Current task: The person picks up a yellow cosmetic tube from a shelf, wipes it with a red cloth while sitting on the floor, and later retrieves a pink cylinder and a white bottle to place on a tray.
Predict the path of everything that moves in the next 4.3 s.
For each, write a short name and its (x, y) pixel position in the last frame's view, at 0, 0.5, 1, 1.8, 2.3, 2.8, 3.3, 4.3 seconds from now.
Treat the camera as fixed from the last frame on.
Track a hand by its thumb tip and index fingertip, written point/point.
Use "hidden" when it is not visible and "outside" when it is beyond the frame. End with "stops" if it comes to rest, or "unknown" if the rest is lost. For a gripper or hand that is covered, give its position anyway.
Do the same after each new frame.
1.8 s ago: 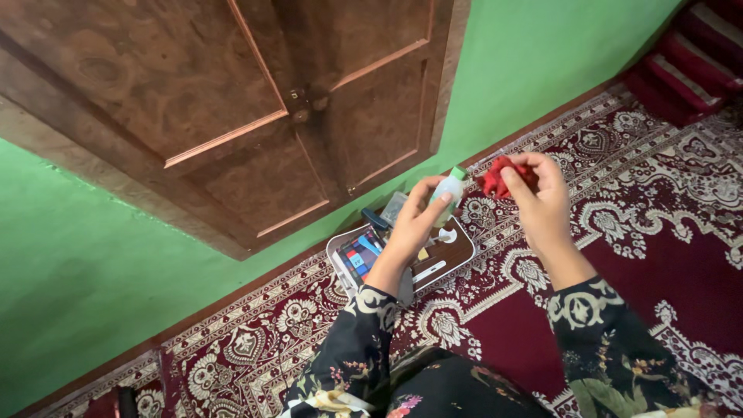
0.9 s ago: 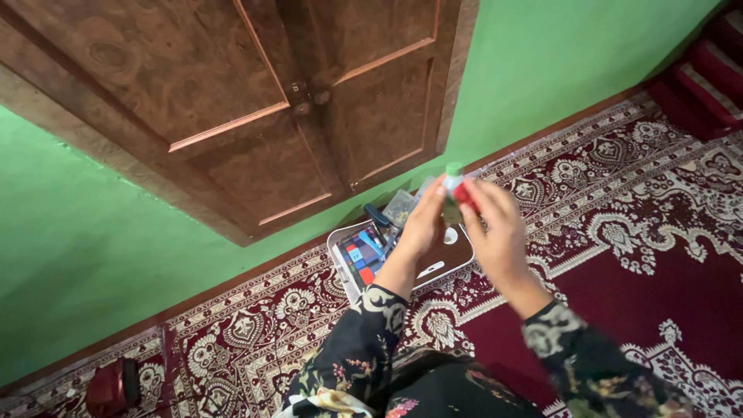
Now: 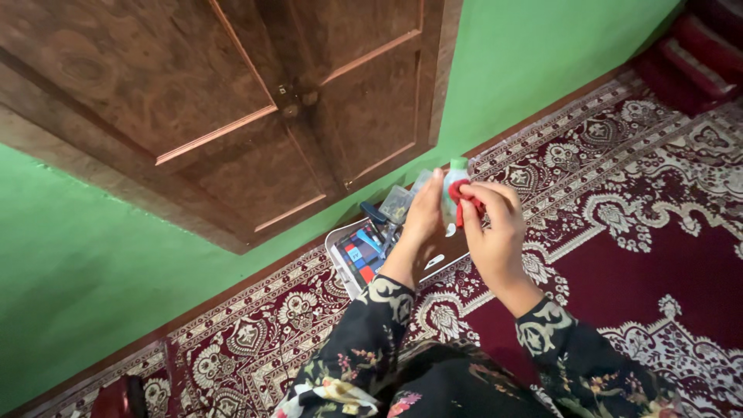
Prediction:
small clear bottle with green cap: (455, 189) (452, 190) (482, 191) outside outside hidden hidden hidden
red cloth: (462, 197) (496, 189) (523, 218) outside outside outside hidden hidden
left hand: (435, 169)/(458, 169) (446, 201)/(450, 180) (475, 187)/(484, 172) outside outside outside unknown
right hand: (467, 199)/(470, 187) (470, 190)/(463, 171) (507, 198)/(507, 183) outside outside outside unknown

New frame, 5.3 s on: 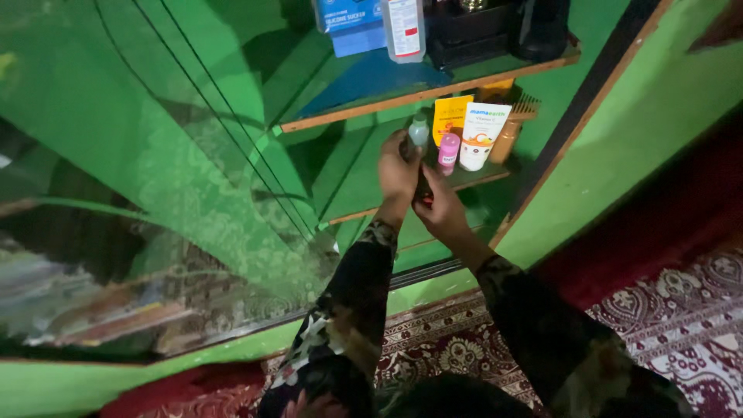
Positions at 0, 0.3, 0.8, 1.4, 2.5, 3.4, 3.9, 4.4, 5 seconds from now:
small clear bottle with green cap: (417, 134) (403, 146) (455, 157) (455, 157) hidden hidden hidden hidden hidden
red cloth: (426, 197) hidden hidden hidden outside outside outside hidden outside
left hand: (420, 150)/(405, 133) (407, 165)/(391, 145) (453, 198)/(450, 172) (512, 262)/(520, 244) outside outside outside unknown
right hand: (413, 201)/(420, 162) (405, 209)/(411, 173) (452, 207)/(455, 192) (508, 267)/(518, 251) outside outside outside outside outside

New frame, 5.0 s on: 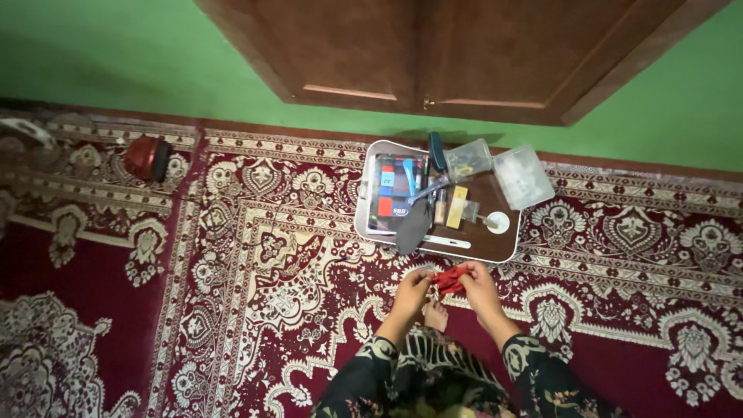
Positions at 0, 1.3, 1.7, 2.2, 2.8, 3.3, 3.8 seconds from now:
red cloth: (449, 279) (474, 240) (474, 260) (471, 237) (490, 246) (507, 253) (522, 257)
small clear plastic packet: (469, 211) (476, 210) (473, 226) (467, 220) (473, 229) (497, 217) (502, 210)
slim gold and silver cosmetic tool: (486, 221) (486, 221) (486, 221) (486, 221) (491, 225) (505, 217) (517, 214)
left hand: (430, 276)/(435, 275) (457, 244)/(457, 240) (466, 226)/(467, 228) (456, 217)/(466, 213) (464, 227)/(466, 230) (489, 217)/(496, 212) (494, 202)/(506, 203)
right hand: (463, 276)/(458, 268) (479, 224)/(481, 223) (472, 247)/(472, 240) (476, 254)/(472, 241) (493, 234)/(499, 221) (511, 227)/(502, 228) (527, 214)/(522, 208)

